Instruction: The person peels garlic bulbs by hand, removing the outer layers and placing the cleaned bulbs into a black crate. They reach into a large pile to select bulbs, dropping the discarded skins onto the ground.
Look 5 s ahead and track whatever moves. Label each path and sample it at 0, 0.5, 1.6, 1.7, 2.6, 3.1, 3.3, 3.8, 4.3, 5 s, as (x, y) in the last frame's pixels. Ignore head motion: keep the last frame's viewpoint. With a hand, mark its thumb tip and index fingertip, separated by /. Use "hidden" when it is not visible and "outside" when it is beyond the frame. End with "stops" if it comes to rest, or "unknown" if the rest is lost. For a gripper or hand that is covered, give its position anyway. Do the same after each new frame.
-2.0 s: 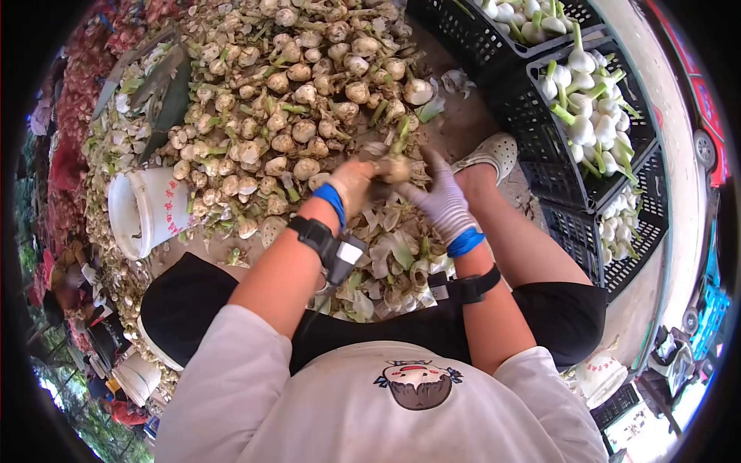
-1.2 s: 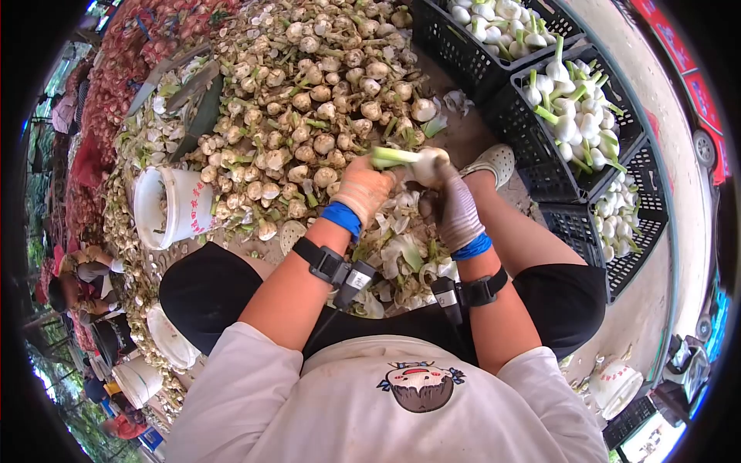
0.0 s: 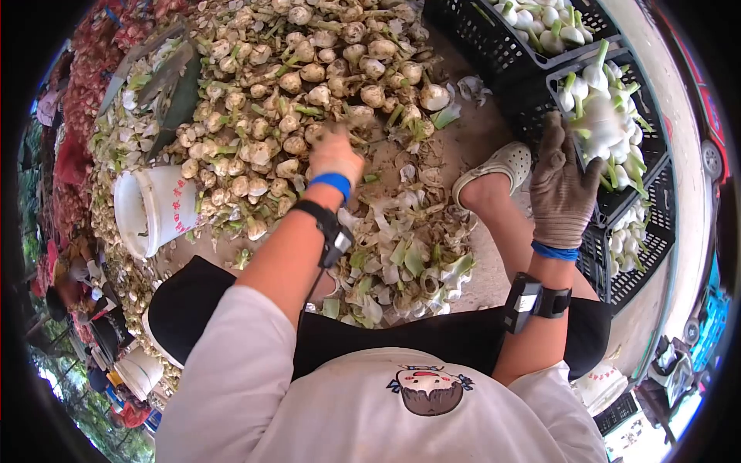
garlic bulb with slender stalk: hidden hidden (442, 228) (454, 220) (629, 246) hidden hidden hidden hidden hidden
garlic bulb with green stalk: (318, 173) (318, 173) (318, 173) (318, 173) (318, 173) (339, 164) (410, 191) (425, 217) (439, 227) (462, 175)
left hand: (354, 153)/(340, 130) (301, 119)/(301, 113) (426, 218)/(421, 192) (407, 198)/(403, 176) (369, 220)/(363, 196) (340, 178)/(332, 158) (397, 205)/(394, 174) (402, 201)/(395, 194) (397, 212)/(399, 185) (383, 283)/(381, 260)
right hand: (592, 157)/(560, 122) (488, 149)/(464, 149) (473, 198)/(457, 184) (491, 186)/(460, 183) (639, 217)/(638, 190) (438, 167)/(423, 170) (410, 187)/(415, 175) (410, 233)/(431, 186) (469, 190)/(447, 188) (489, 156)/(462, 155)

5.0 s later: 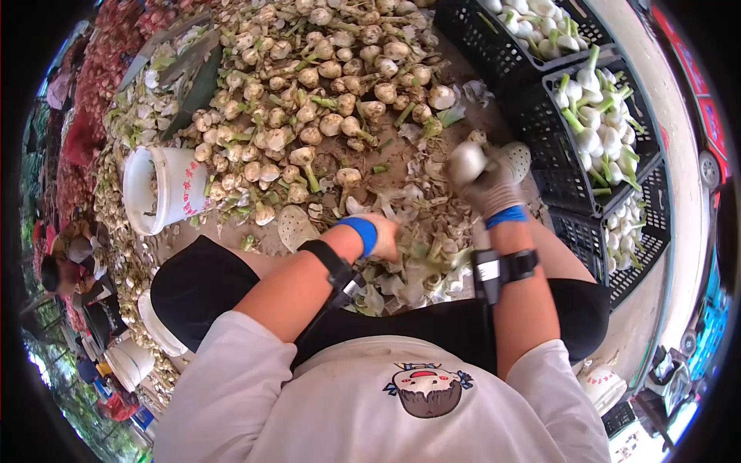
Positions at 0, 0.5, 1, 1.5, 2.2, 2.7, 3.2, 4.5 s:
garlic bulb with long stalk: (348, 177) (385, 166) (420, 192) (431, 195) (425, 186) (556, 19) hidden hidden
large garlic bulb with thick stalk: (301, 156) (301, 156) (301, 156) (301, 156) (301, 156) (300, 149) (398, 168) (438, 195)
left hand: (391, 260)/(389, 240) (382, 171)/(388, 167) (405, 178)/(398, 170) (412, 206)/(407, 191) (399, 177)/(399, 175) (303, 170)/(311, 156) (389, 164)/(389, 153) (392, 191)/(391, 179)
right hand: (492, 145)/(467, 144) (395, 183)/(417, 154) (411, 207)/(425, 168) (440, 163)/(431, 166) (446, 165)/(430, 168) (508, 99)/(482, 96) (387, 181)/(407, 140) (464, 165)/(441, 162)

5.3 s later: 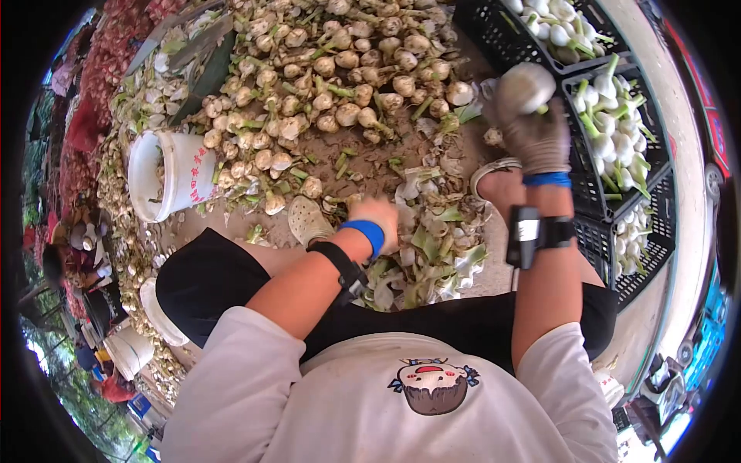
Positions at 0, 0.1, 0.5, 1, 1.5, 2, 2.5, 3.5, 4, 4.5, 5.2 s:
large garlic bulb with thick stalk: (524, 88) (575, 33) hidden hidden hidden hidden hidden hidden hidden hidden hidden
small garlic bulb with thin stalk: (310, 186) (310, 186) (386, 170) (440, 192) (456, 196) (453, 199) (451, 211) (451, 208) (453, 208) (484, 181) (470, 164)
left hand: (389, 226)/(389, 213) (361, 206)/(366, 188) (385, 179)/(387, 176) (433, 175)/(418, 161) (438, 181)/(429, 177) (437, 190)/(427, 174) (431, 210)/(428, 191) (443, 203)/(432, 179) (423, 183)/(422, 168) (347, 128)/(354, 131) (407, 153)/(400, 141)
right hand: (549, 100)/(520, 87) (570, 85)/(536, 64) (423, 165)/(423, 145) (432, 204)/(447, 166) (451, 194)/(451, 169) (471, 174)/(443, 187) (462, 173)/(457, 165) (460, 177)/(451, 173) (451, 185)/(439, 184) (504, 185)/(494, 159) (483, 177)/(474, 154)

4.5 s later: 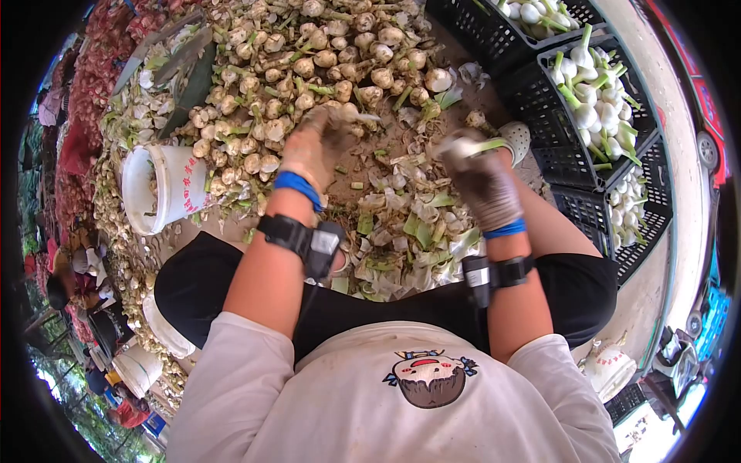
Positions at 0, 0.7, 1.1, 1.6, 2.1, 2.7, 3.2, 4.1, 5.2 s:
small garlic bulb with thin stalk: (457, 150) (450, 144) (652, 179) hidden hidden hidden hidden hidden hidden
round garlic bulb with short stalk: (301, 185) (301, 185) (301, 176) (421, 171) (428, 161) (437, 180) (422, 174) (432, 176) (428, 165)
left hand: (327, 122)/(334, 124) (387, 140)/(380, 129) (313, 184)/(305, 167) (418, 150)/(405, 146) (407, 160)/(403, 151) (383, 156)/(385, 144) (408, 169)/(396, 144) (403, 168)/(408, 157) (416, 163)/(412, 157)
right hand: (483, 157)/(471, 134) (462, 153)/(452, 132) (540, 139)/(513, 118) (415, 186)/(425, 144) (446, 157)/(427, 141) (456, 145)/(429, 151) (403, 188)/(415, 159) (453, 144)/(442, 140) (430, 144)/(425, 148)

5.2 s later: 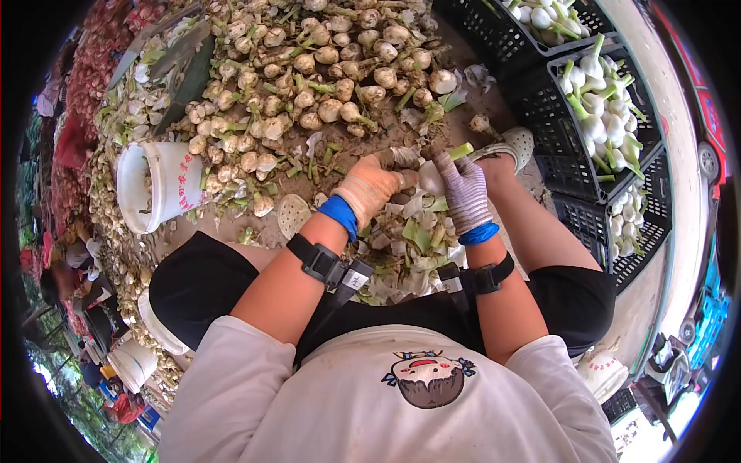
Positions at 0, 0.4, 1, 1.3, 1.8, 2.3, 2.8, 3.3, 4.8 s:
round garlic bulb with short stalk: (432, 176) (437, 164) (432, 168) (437, 172) (436, 174) (501, 54) hidden hidden hidden
garlic bulb with green stalk: (350, 112) (350, 112) (350, 112) (350, 112) (350, 112) (350, 112) (384, 129) (419, 163) (428, 199)
left hand: (420, 173)/(415, 166) (417, 163)/(411, 157) (424, 171)/(409, 165) (417, 170)/(412, 167) (420, 181)/(409, 170) (383, 176)/(380, 161) (379, 117)/(378, 108) (406, 150)/(398, 144) (374, 174)/(385, 167)
right hand: (435, 154)/(429, 156) (456, 140)/(428, 141) (446, 148)/(432, 147) (452, 149)/(434, 147) (454, 151)/(441, 148) (527, 74)/(493, 64) (398, 133)/(410, 109) (411, 180)/(428, 134) (448, 169)/(418, 178)

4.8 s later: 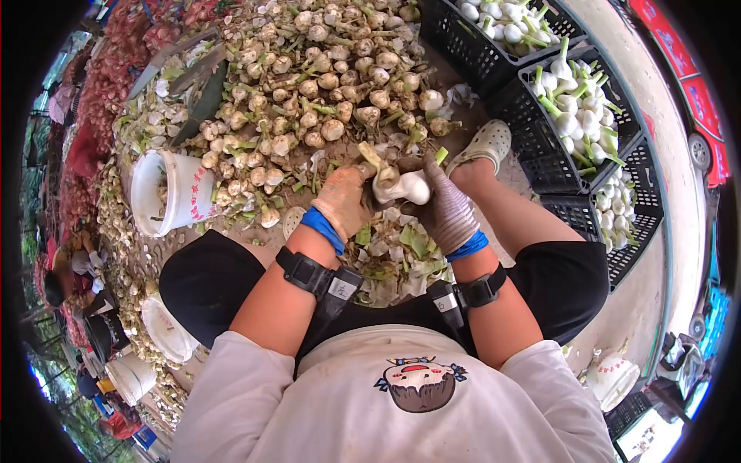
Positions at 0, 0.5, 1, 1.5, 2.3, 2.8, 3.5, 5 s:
garlic bulb with green stalk: (415, 186) (430, 178) (430, 174) (430, 176) (575, 142) hidden hidden hidden
large round garlic bulb: (332, 130) (332, 130) (332, 130) (332, 130) (332, 130) (353, 155) (416, 179) (478, 59)
left hand: (369, 170)/(378, 166) (415, 184)/(407, 182) (408, 180)/(393, 160) (376, 155)/(381, 151) (377, 152)/(369, 133) (350, 158)/(343, 146) (396, 168)/(389, 160) (364, 145)/(352, 124)
right hand: (428, 156)/(405, 169) (434, 156)/(419, 160) (422, 192)/(428, 157) (449, 173)/(428, 156) (574, 147)/(566, 133) (443, 142)/(427, 151) (418, 178)/(414, 155) (494, 73)/(466, 70)

